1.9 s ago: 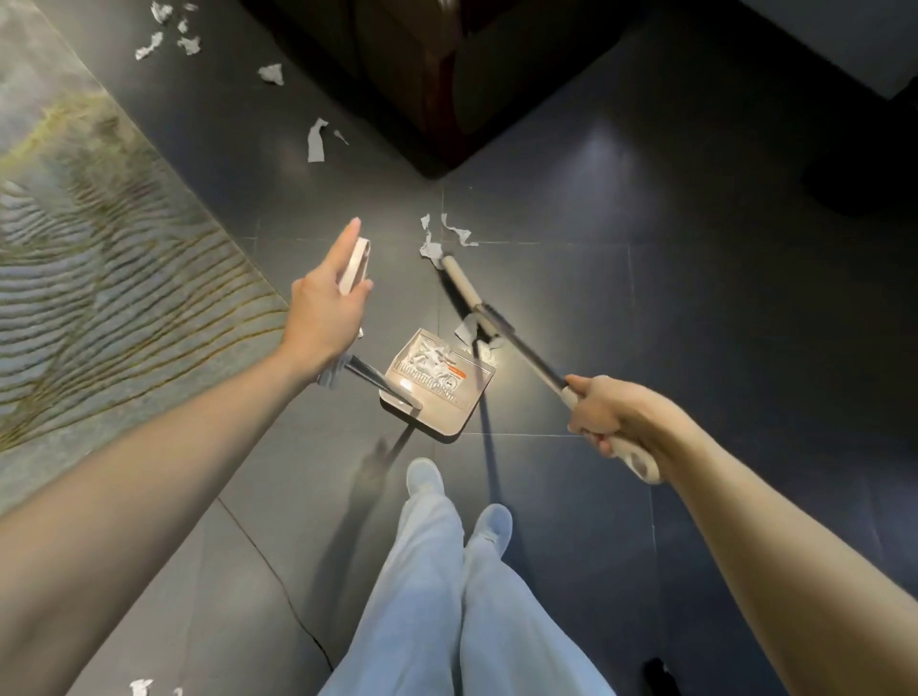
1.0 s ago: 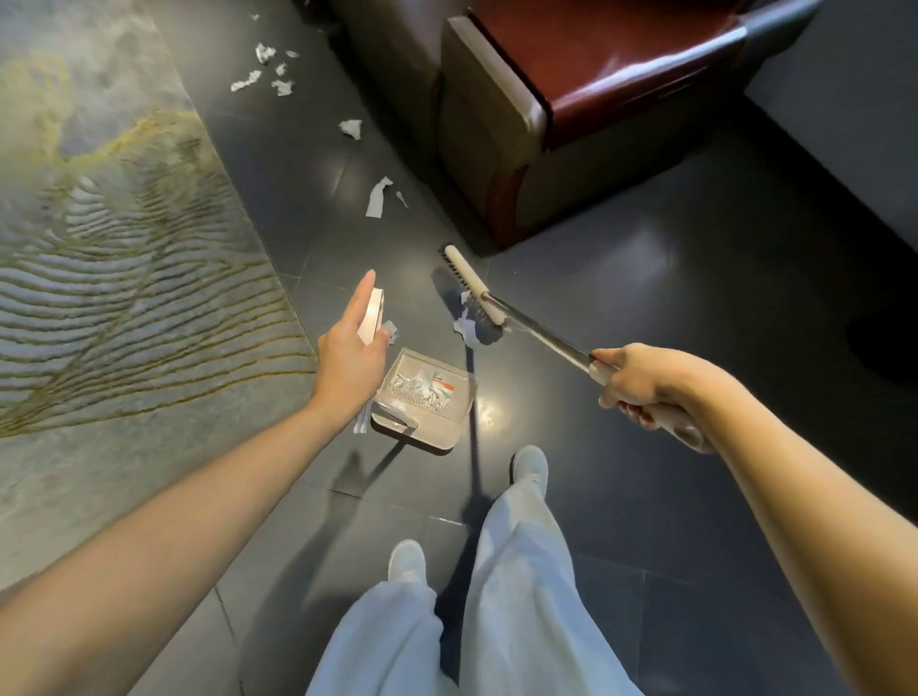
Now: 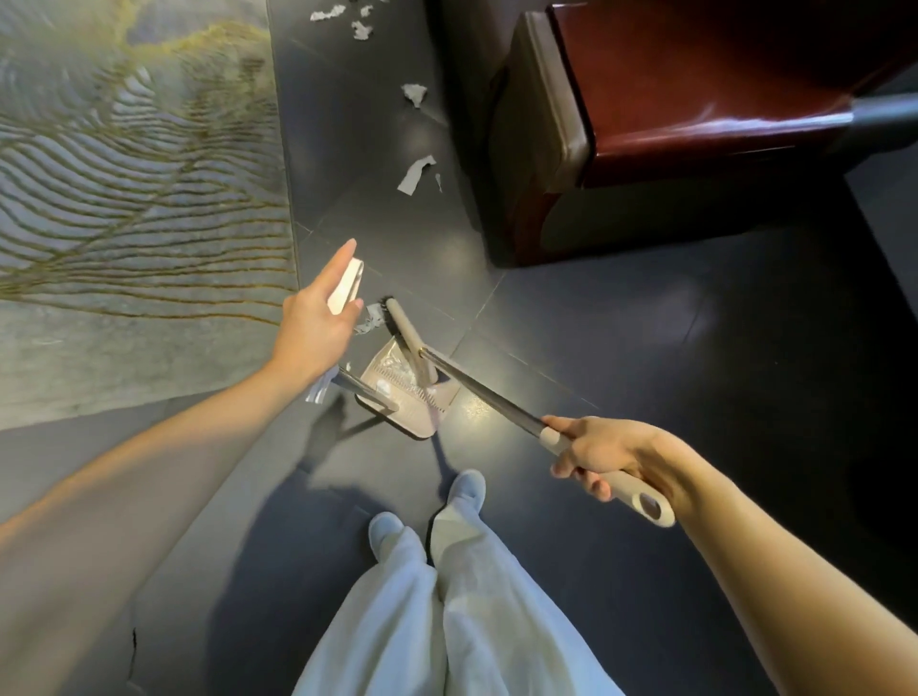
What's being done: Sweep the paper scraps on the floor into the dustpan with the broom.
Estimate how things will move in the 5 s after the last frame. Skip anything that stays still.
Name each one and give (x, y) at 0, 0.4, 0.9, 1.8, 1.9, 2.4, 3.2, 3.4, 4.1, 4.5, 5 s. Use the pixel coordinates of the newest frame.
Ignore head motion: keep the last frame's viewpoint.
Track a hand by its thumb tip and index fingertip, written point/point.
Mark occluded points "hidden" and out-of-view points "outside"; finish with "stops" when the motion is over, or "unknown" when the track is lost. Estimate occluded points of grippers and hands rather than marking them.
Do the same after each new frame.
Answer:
beige long-handled dustpan: (402, 390) (347, 417) (259, 458) outside outside outside outside outside outside outside outside
broom with metal shaft: (491, 397) (463, 349) (376, 327) outside outside outside outside outside outside outside outside
left hand: (355, 300)/(349, 239) (285, 351)/(265, 288) (155, 430)/(104, 377) outside outside outside outside outside outside outside outside
right hand: (558, 469)/(537, 422) (532, 409)/(512, 365) (437, 357)/(413, 336) (1, 633)/outside outside outside outside outside outside outside outside

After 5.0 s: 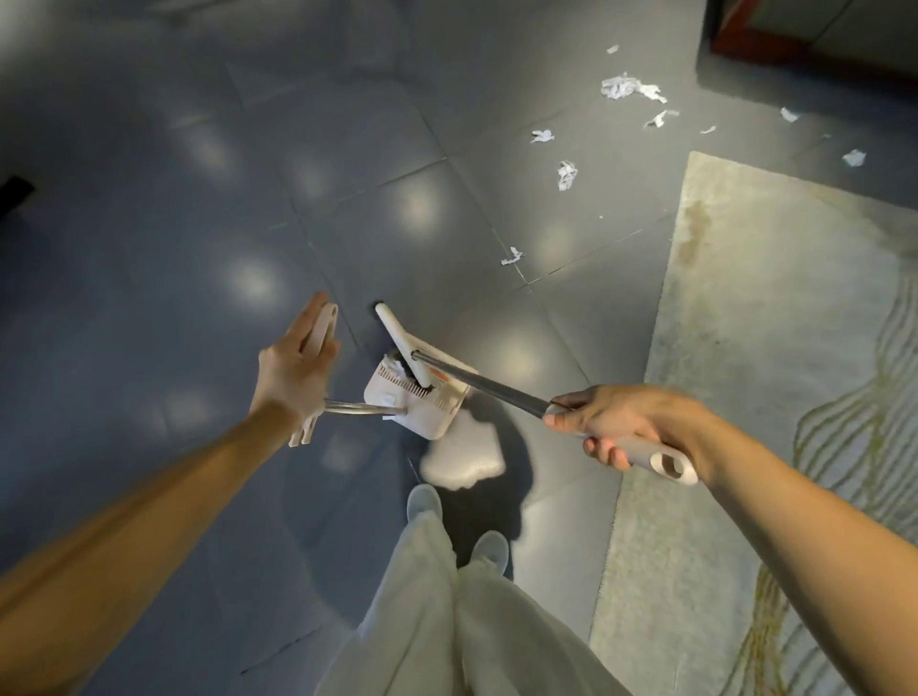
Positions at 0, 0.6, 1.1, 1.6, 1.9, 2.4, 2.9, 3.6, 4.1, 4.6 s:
beige long-handled dustpan: (413, 396) (485, 203) (504, 178) (437, 243) (340, 312) (292, 394) (324, 380) (389, 286) (530, 99) (570, 23)
broom with metal shaft: (495, 389) (597, 154) (574, 159) (529, 210) (474, 278) (463, 343) (453, 337) (464, 297) (625, 73) (675, 30)
left hand: (329, 339)/(323, 288) (416, 148)/(415, 98) (451, 105)/(449, 66) (365, 163)/(361, 107) (260, 228)/(254, 167) (229, 318)/(229, 270) (286, 302)/(286, 255) (339, 218)/(334, 166) (492, 30)/outside outside
right hand: (542, 429)/(547, 418) (619, 177)/(631, 195) (599, 176)/(600, 186) (569, 239)/(566, 237) (506, 311)/(516, 301) (504, 373)/(503, 367) (480, 387)/(476, 361) (501, 355)/(494, 329) (649, 114)/(642, 109) (687, 57)/(681, 66)

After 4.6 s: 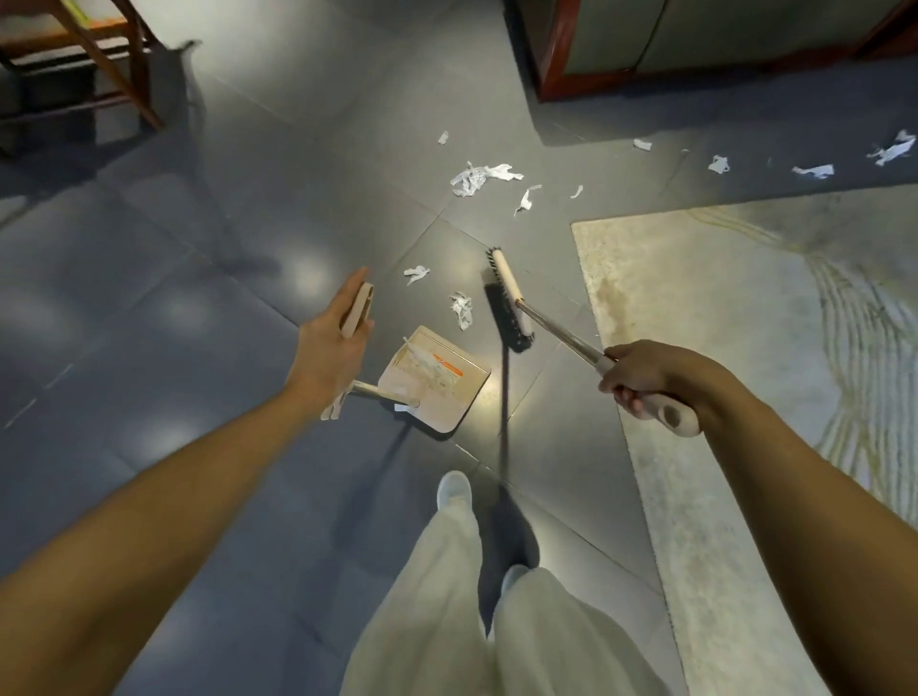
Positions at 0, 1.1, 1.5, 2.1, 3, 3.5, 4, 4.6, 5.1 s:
beige long-handled dustpan: (427, 382) (425, 267) (369, 234) (348, 244) (284, 387) (323, 288) (408, 94) outside outside
broom with metal shaft: (567, 339) (511, 214) (469, 199) (446, 241) (402, 404) (416, 299) (546, 82) (549, 47) outside
left hand: (368, 317)/(361, 269) (339, 213)/(330, 159) (299, 182)/(293, 130) (281, 170)/(274, 120) (269, 313)/(282, 266) (282, 216)/(289, 167) (370, 26)/outside outside outside
right hand: (605, 389)/(597, 385) (568, 242)/(551, 225) (509, 230)/(506, 232) (522, 270)/(501, 256) (415, 485)/(416, 459) (436, 366)/(446, 333) (565, 125)/(553, 125) (548, 76)/(548, 86) (480, 24)/(476, 18)

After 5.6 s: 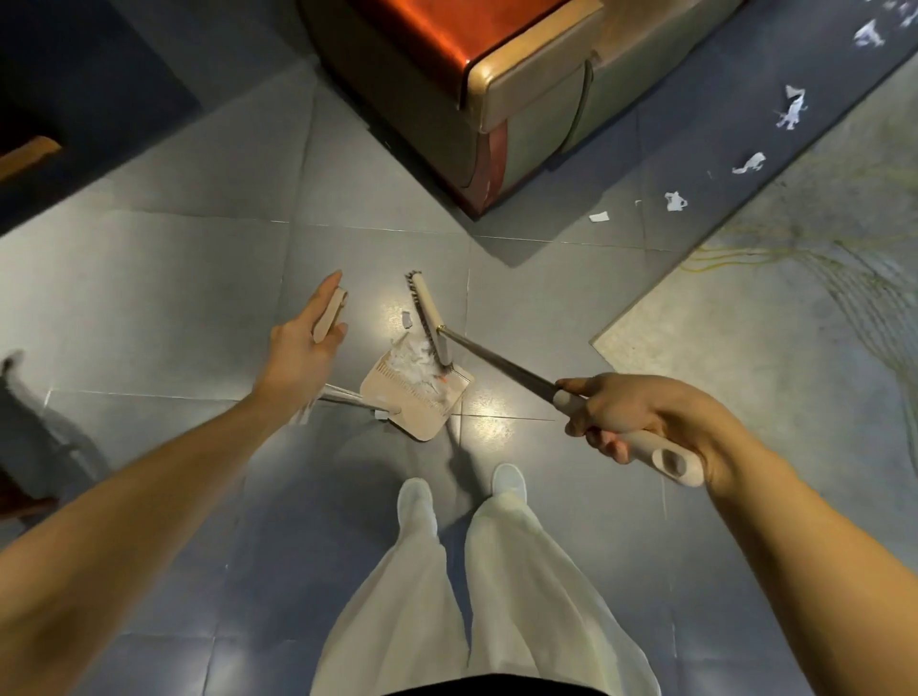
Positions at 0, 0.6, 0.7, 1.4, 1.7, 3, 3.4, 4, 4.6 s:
beige long-handled dustpan: (410, 389) (345, 367) (348, 364) (600, 175) (685, 116) (795, 31) outside outside outside
broom with metal shaft: (514, 373) (404, 354) (410, 365) (686, 198) (801, 100) (881, 35) outside outside outside
left hand: (340, 323)/(337, 269) (273, 283)/(264, 235) (283, 280)/(279, 233) (558, 88)/(582, 41) (654, 34)/outside outside outside outside outside
right hand: (569, 426)/(553, 397) (451, 400)/(438, 376) (463, 409)/(444, 384) (744, 244)/(704, 232) (838, 152)/(815, 135) outside/(896, 58) outside outside outside

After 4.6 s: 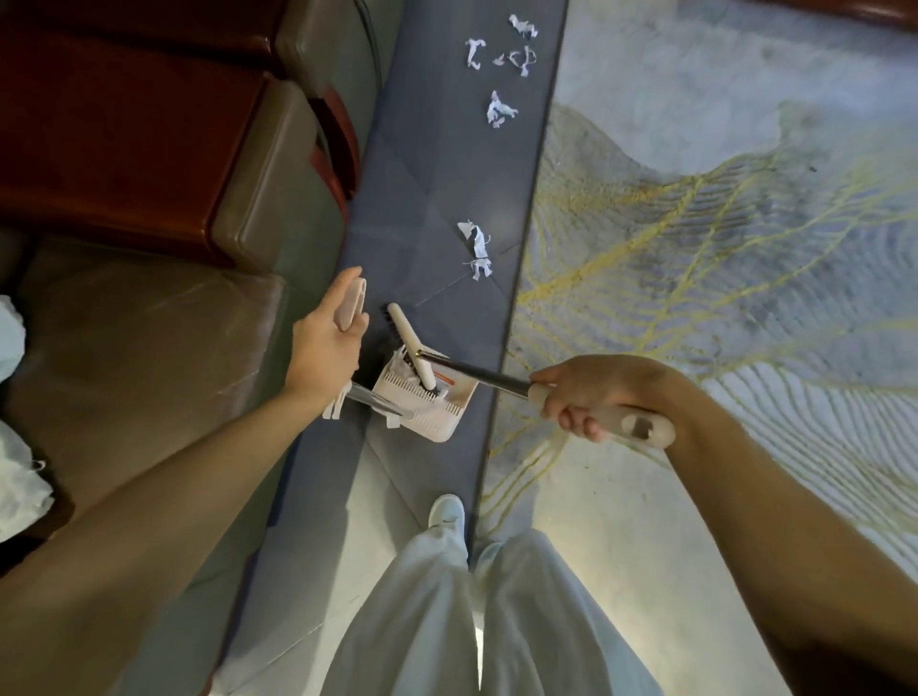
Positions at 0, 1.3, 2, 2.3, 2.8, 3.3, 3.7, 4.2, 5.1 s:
beige long-handled dustpan: (420, 397) (502, 110) outside outside outside outside outside outside outside
broom with metal shaft: (491, 379) (562, 108) outside outside outside outside outside outside outside
left hand: (366, 314)/(359, 268) (460, 46)/(458, 2) outside outside outside outside outside outside outside
right hand: (548, 415)/(526, 404) (613, 125)/(598, 135) outside outside outside outside outside outside outside

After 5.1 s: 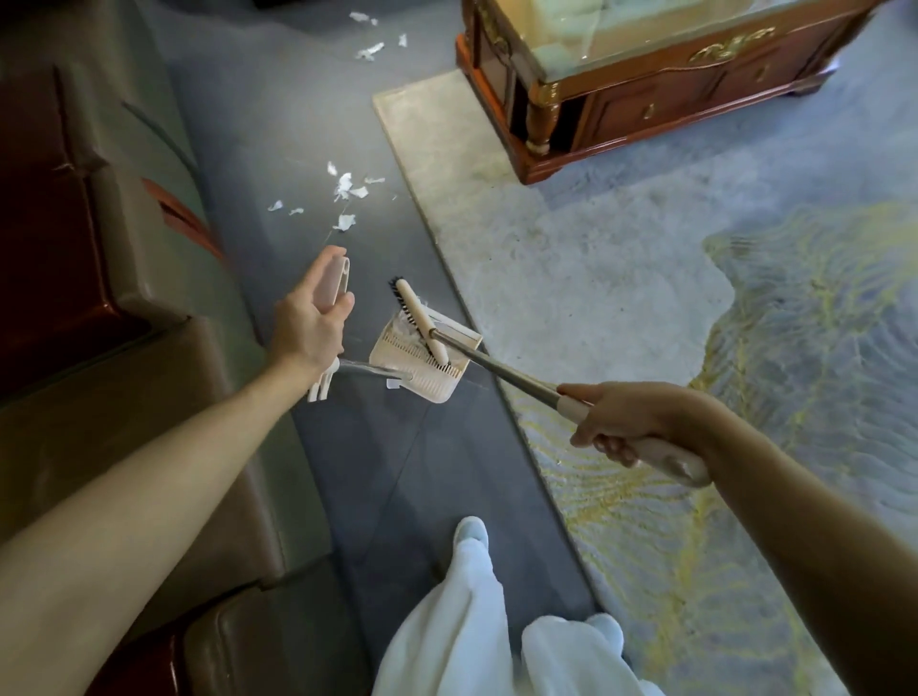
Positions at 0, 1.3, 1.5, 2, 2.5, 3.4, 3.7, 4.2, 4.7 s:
beige long-handled dustpan: (419, 356) outside hidden hidden hidden hidden hidden hidden hidden
broom with metal shaft: (508, 375) outside hidden hidden hidden hidden hidden hidden hidden
right hand: (578, 441)/(553, 408) outside unknown

